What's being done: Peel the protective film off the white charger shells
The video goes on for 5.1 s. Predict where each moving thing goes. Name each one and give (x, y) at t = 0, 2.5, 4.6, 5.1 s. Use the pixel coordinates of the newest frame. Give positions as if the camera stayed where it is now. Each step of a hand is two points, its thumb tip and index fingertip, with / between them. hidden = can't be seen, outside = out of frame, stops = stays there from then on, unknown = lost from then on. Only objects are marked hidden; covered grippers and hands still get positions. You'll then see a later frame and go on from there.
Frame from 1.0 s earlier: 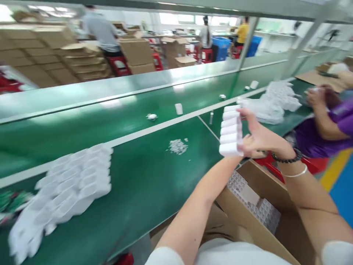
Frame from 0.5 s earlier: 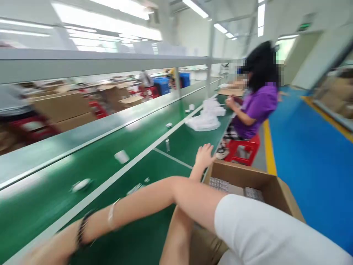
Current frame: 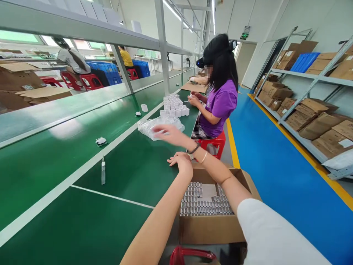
left hand: (188, 162)/(182, 158) (176, 97)/(186, 99) unknown
right hand: (153, 137)/(147, 134) (186, 126)/(187, 123) unknown

